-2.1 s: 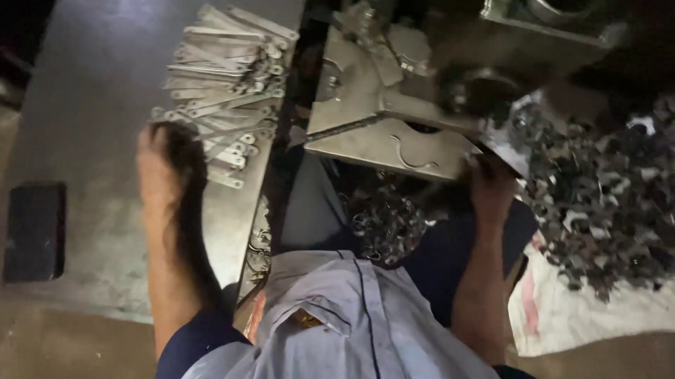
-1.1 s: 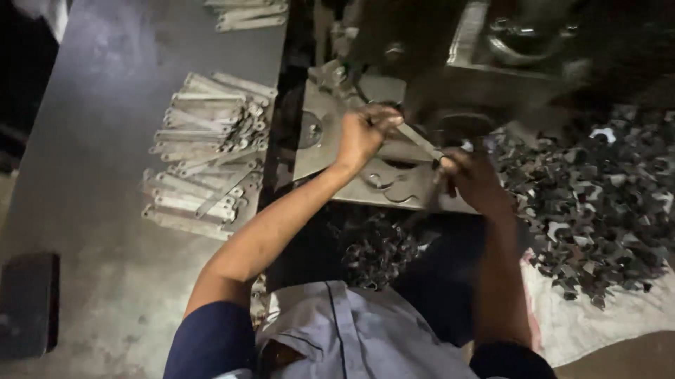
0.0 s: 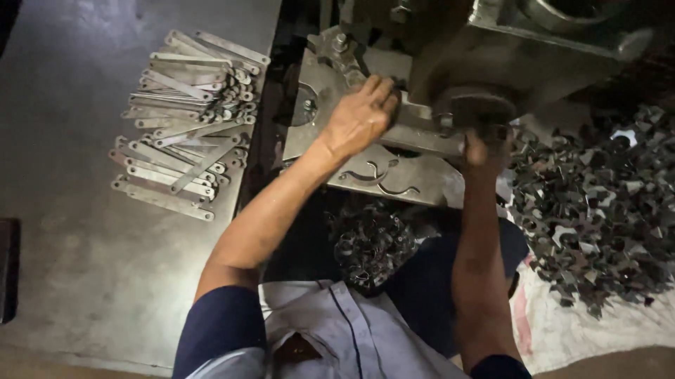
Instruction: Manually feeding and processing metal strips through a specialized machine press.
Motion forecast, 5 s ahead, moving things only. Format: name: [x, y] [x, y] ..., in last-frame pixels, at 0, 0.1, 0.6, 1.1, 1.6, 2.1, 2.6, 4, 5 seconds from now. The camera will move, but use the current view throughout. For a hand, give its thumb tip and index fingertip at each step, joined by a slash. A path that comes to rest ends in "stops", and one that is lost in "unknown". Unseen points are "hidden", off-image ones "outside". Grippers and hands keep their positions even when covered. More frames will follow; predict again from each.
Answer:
flat metal strip with end holes: [416, 108] [401, 103] hidden hidden hidden hidden hidden hidden hidden
flat metal strip with end holes: hidden hidden hidden [221, 181] [366, 187] [426, 106] hidden hidden hidden
left hand: [383, 115]/[391, 97] [379, 118]/[386, 98] [235, 195]/[239, 169] [178, 197]/[176, 182] [356, 150]/[351, 140] [397, 105]/[405, 96] [349, 139]/[363, 111] [159, 204]/[157, 192] [240, 186]/[241, 173]
right hand: [476, 132]/[497, 113] [490, 130]/[511, 113] [491, 166]/[482, 164] [461, 195]/[467, 189] [463, 167]/[454, 172] [502, 131]/[497, 124] [515, 117]/[535, 115] [426, 208]/[430, 202] [428, 134]/[458, 104]

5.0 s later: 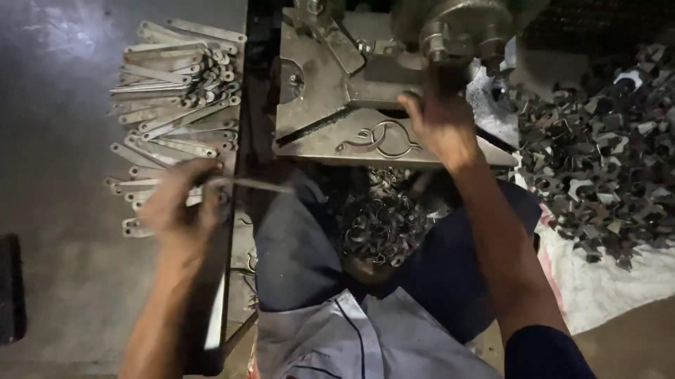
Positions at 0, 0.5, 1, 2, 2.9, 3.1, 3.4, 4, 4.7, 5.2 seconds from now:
flat metal strip with end holes: [251, 184] [400, 90] [407, 73] hidden hidden hidden hidden hidden hidden hidden
flat metal strip with end holes: hidden [175, 218] [175, 218] [175, 218] [345, 175] [415, 88] [412, 67] hidden hidden hidden
flat metal strip with end holes: hidden hidden hidden hidden [181, 199] [181, 199] [181, 199] [182, 202] [182, 206] [412, 106]
left hand: [214, 175]/[212, 162] [363, 80]/[366, 72] [373, 86]/[375, 64] [150, 228]/[149, 210] [325, 136]/[320, 129] [388, 68]/[387, 64] [380, 69]/[384, 56] [180, 201]/[187, 191] [147, 208]/[147, 203] [380, 85]/[380, 78]
right hand: [404, 100]/[428, 62] [449, 110]/[447, 96] [481, 83]/[502, 67] [526, 147]/[526, 143] [445, 131]/[450, 111] [447, 104]/[455, 85] [477, 75]/[499, 53] [486, 160]/[485, 161] [430, 201]/[429, 187] [472, 129]/[455, 132]

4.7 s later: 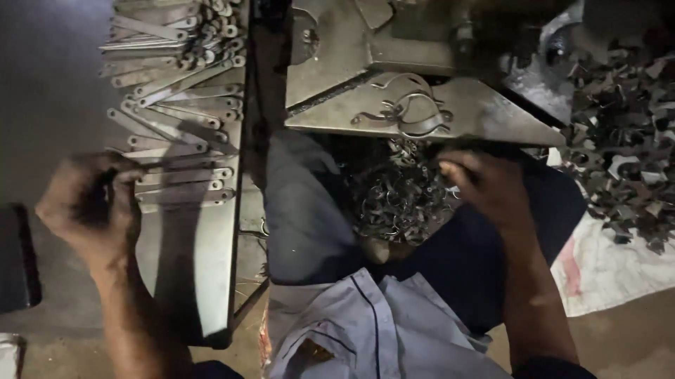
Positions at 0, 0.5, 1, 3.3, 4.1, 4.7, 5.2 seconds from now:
flat metal strip with end holes: [174, 163] [435, 54] [453, 5] hidden hidden hidden hidden
flat metal strip with end holes: hidden [163, 162] [163, 162] hidden [288, 147] [450, 20] hidden
left hand: [136, 164]/[134, 158] [399, 28]/[400, 19] [410, 34]/[417, 7] [124, 200]/[118, 183] [261, 107]/[265, 86] [406, 9]/[414, 4] [390, 43]/[410, 10]
right hand: [444, 167]/[444, 152] [503, 86]/[482, 88] [529, 29]/[550, 8] [527, 114]/[517, 117] [450, 120]/[458, 96] [510, 52]/[527, 31] [519, 63]/[522, 66]

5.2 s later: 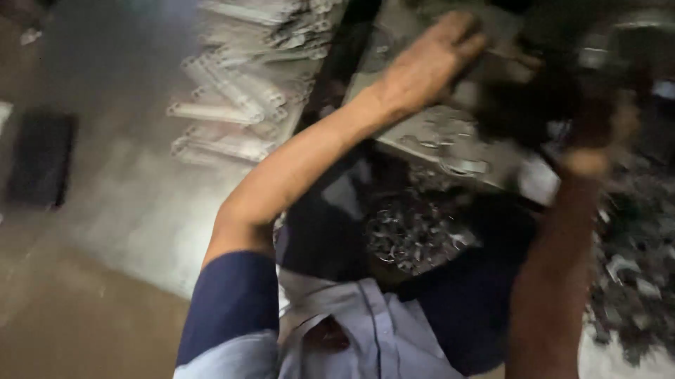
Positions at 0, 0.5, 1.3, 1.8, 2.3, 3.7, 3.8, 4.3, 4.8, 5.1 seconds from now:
flat metal strip with end holes: [211, 113] [182, 149] [423, 135] [497, 51] hidden hidden hidden hidden hidden hidden
flat metal strip with end holes: [217, 133] [217, 133] [217, 133] [217, 133] [217, 133] [452, 114] [472, 83] [483, 45] hidden hidden
rusty metal strip with end holes: [182, 136] [182, 136] [182, 136] [182, 136] [182, 136] [182, 136] [182, 136] [182, 136] [201, 124] [215, 116]
left hand: [443, 66]/[467, 41] [146, 148]/[141, 133] [405, 82]/[406, 69] [446, 58]/[464, 37] [316, 107]/[331, 81] [435, 69]/[435, 56] [460, 53]/[462, 45] [459, 49]/[465, 29] [200, 132]/[212, 113] [154, 150]/[160, 138]
right hand: [544, 115]/[547, 118] [499, 185]/[508, 179] [490, 133]/[493, 115] [550, 87]/[577, 73] unknown

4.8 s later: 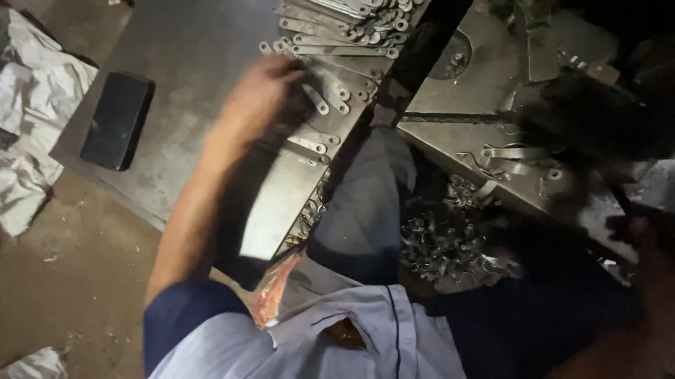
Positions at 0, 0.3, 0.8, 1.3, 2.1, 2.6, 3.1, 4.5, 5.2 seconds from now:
rusty metal strip with end holes: [297, 80] [315, 75] [350, 64] [647, 76] hidden hidden hidden hidden hidden
flat metal strip with end holes: [306, 135] [306, 135] [306, 135] [306, 135] [306, 135] [323, 97] [602, 119] hidden hidden
dark rusty metal strip with end holes: [303, 125] [303, 125] [303, 125] [303, 125] [303, 125] [303, 125] [303, 125] [322, 126] [648, 91]
left hand: [297, 86]/[314, 70] [249, 91]/[258, 81] [384, 55]/[399, 41] [616, 80]/[639, 72] [270, 101]/[283, 90] [303, 90]/[314, 79] [612, 73]/[616, 66] [278, 114]/[289, 102] [602, 71]/[619, 58]

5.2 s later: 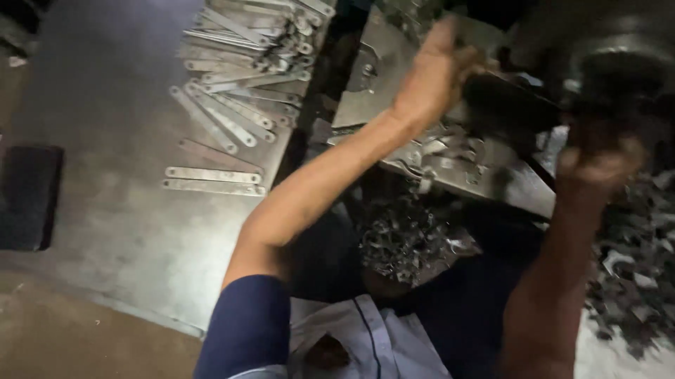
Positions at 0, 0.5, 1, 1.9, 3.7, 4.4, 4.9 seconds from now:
dark rusty metal strip with end holes: [512, 80] hidden hidden [468, 166] stops
flat metal strip with end holes: [213, 175] [213, 175] [213, 175] [213, 175] [213, 175] [267, 138] [520, 95]
left hand: [473, 69]/[482, 57] [468, 113]/[487, 74] [182, 193]/[184, 168] [233, 127]/[239, 120] [217, 172]/[224, 151] [268, 116]/[280, 106] [495, 66]/[498, 60]

